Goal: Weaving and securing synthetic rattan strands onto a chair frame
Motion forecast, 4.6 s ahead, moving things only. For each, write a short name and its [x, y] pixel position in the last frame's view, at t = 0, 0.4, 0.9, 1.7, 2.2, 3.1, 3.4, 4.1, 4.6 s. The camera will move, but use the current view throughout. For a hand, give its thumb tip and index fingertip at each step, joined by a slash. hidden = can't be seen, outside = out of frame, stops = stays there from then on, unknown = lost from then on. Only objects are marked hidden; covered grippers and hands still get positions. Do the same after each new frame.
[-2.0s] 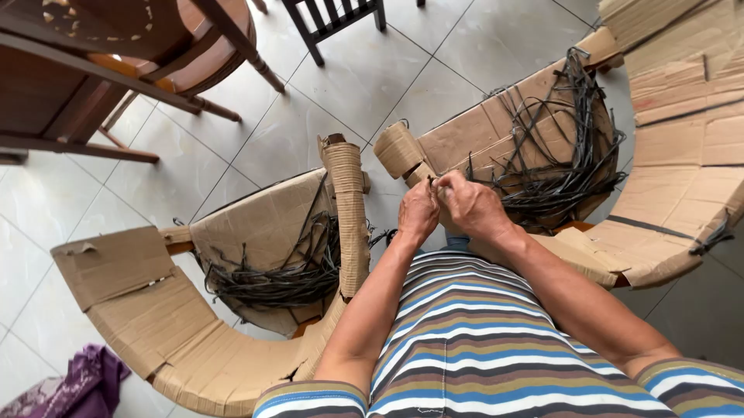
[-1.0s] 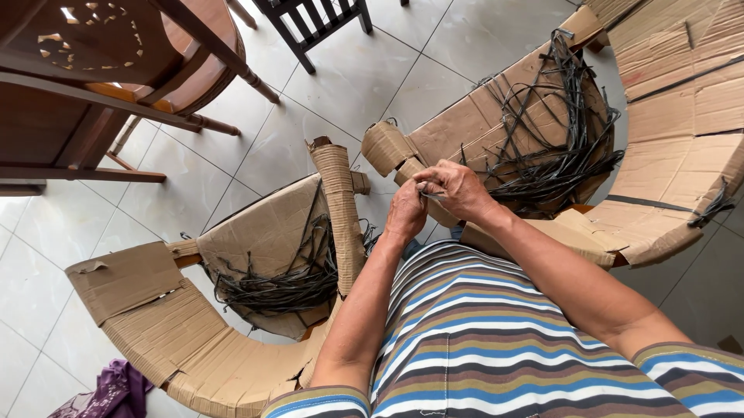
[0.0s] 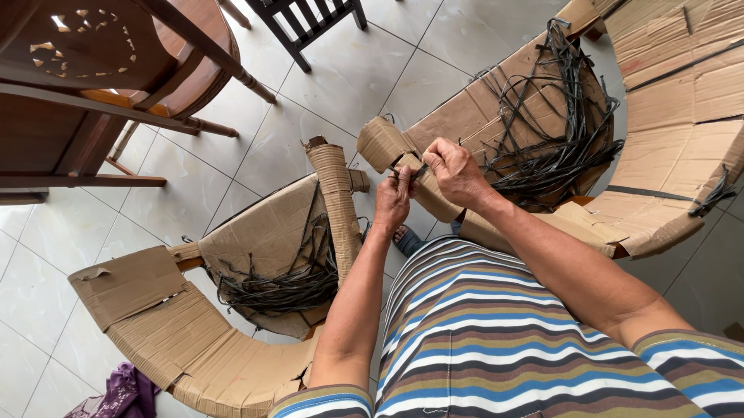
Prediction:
black plastic strand: [416, 176] [419, 167] [406, 182] [397, 193] [404, 192] [407, 186] [406, 187] [416, 177] [421, 175]
left hand: [407, 167]/[417, 175] [404, 168]/[406, 185] [398, 173]/[404, 194] [391, 176]/[403, 200] [397, 189]/[392, 191] [396, 203]/[398, 218] [394, 203]/[397, 219] [389, 185]/[399, 200] [386, 165]/[395, 177]
right hand: [426, 153]/[429, 163] [439, 141]/[436, 151] [411, 185]/[400, 168] [406, 198]/[402, 193] [407, 194]/[412, 196] [426, 164]/[428, 165] [424, 170]/[426, 174] [430, 172]/[433, 181] [432, 172]/[438, 184]

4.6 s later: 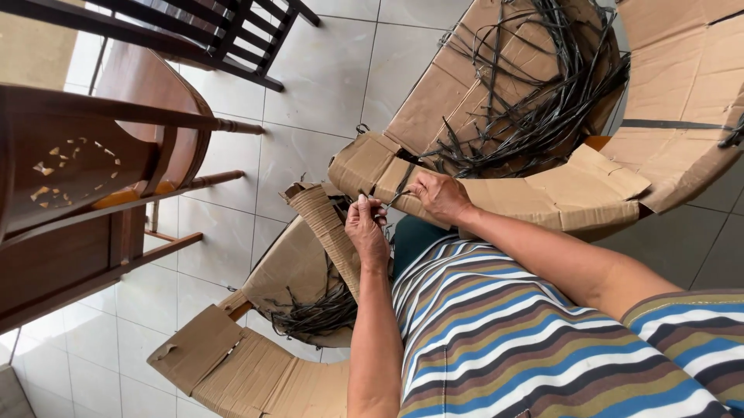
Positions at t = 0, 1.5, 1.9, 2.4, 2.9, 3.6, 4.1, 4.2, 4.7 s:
left hand: [360, 196]/[373, 204] [398, 207]/[405, 221] [399, 195]/[398, 190] [400, 194]/[403, 195] [390, 192]/[393, 190] [398, 207]/[377, 188] [390, 207]/[376, 190] [390, 206]/[382, 195] [399, 206]/[394, 201]
right hand: [409, 185]/[420, 193] [422, 182]/[434, 189] [430, 167]/[439, 177] [398, 178]/[384, 179] [401, 191]/[398, 198] [396, 194]/[395, 197] [398, 200]/[399, 202] stops

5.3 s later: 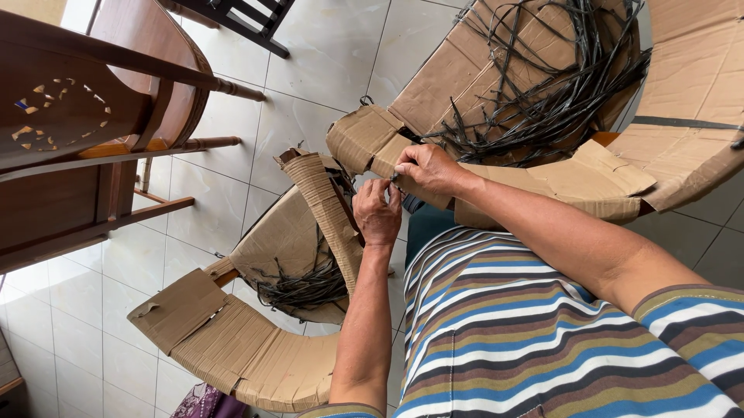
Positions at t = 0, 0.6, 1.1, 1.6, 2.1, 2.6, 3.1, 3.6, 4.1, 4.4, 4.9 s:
black plastic strand: [395, 176] [395, 177] [398, 167] [401, 156] stops
black plastic strand: hidden hidden hidden hidden [453, 107] [455, 93] [441, 120] [423, 139] [418, 135] [430, 133] [408, 166]
left hand: [388, 184]/[391, 186] [382, 189]/[386, 192] [425, 147]/[424, 152] [430, 144]/[426, 156] [427, 141]/[424, 148] [433, 141]/[424, 135] [457, 128]/[452, 109] [380, 137]/[387, 132] [297, 172]/[306, 168] [320, 163]/[331, 161] [390, 154]/[394, 153]
right hand: [397, 168]/[399, 170] [403, 161]/[413, 165] [444, 179]/[450, 178] [480, 167]/[480, 167] [448, 125]/[446, 111] [453, 100]/[441, 94] [442, 126]/[439, 108] [447, 142]/[443, 151] [519, 93]/[526, 113] [540, 92]/[546, 107] [414, 174]/[410, 172]

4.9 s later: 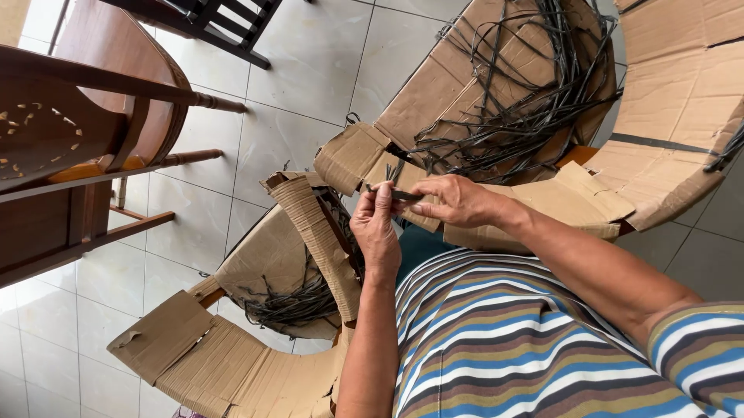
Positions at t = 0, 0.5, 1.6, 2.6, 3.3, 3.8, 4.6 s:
black plastic strand: [405, 197] [430, 182] [401, 150] [404, 150] [326, 199] [337, 182] [309, 169]
left hand: [386, 186]/[390, 184] [376, 214]/[380, 213] [377, 204]/[383, 205] [387, 179]/[388, 180] [340, 197]/[346, 197] [334, 180]/[343, 178] [337, 165]/[348, 166]
right hand: [412, 207]/[406, 203] [478, 152]/[473, 163] [416, 152]/[413, 151] [400, 152]/[397, 157] [361, 158]/[372, 163] [349, 193]/[353, 168] [284, 178]/[271, 171]

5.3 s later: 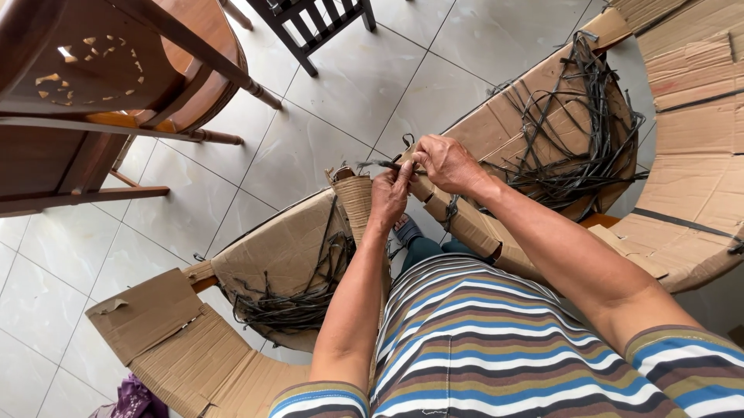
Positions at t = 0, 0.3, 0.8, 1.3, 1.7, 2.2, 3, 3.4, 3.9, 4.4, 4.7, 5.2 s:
black plastic strand: [398, 166] [416, 167] [402, 168] [398, 162] [402, 167] [408, 180] [416, 179] stops
left hand: [410, 162]/[419, 168] [409, 165]/[417, 176] [406, 162]/[413, 182] [396, 149]/[404, 176] [398, 148]/[399, 160] [421, 192]/[408, 187] [402, 201]/[400, 207] [398, 188]/[400, 190] [387, 207]/[384, 199] [393, 183]/[406, 187] [381, 173]/[402, 185] [400, 175]/[402, 186]
right hand: [415, 154]/[423, 161] [430, 138]/[434, 147] [416, 175]/[406, 150] [406, 173]/[402, 165] [415, 178]/[418, 182] [414, 180]/[413, 184] [433, 163]/[435, 168] [434, 162]/[437, 166] stops

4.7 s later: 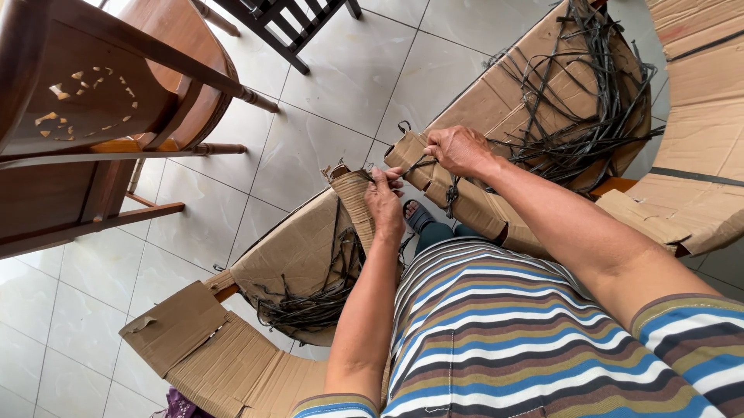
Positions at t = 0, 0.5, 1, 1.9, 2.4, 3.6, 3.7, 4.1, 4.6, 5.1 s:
black plastic strand: [414, 167] [414, 166] [416, 167] [408, 151] [409, 159] [415, 164] [416, 164] [416, 167] [416, 170] [414, 173]
left hand: [374, 169]/[397, 178] [395, 168]/[398, 178] [402, 177]/[399, 188] [419, 158]/[419, 161] [414, 157]/[415, 158] [408, 163]/[412, 163] stops
right hand: [429, 150]/[433, 154] [431, 149]/[436, 152] [436, 149]/[440, 153] [408, 129]/[396, 129] [420, 157]/[420, 160] [412, 156]/[404, 156] [411, 155]/[401, 153] [412, 162]/[409, 164] stops

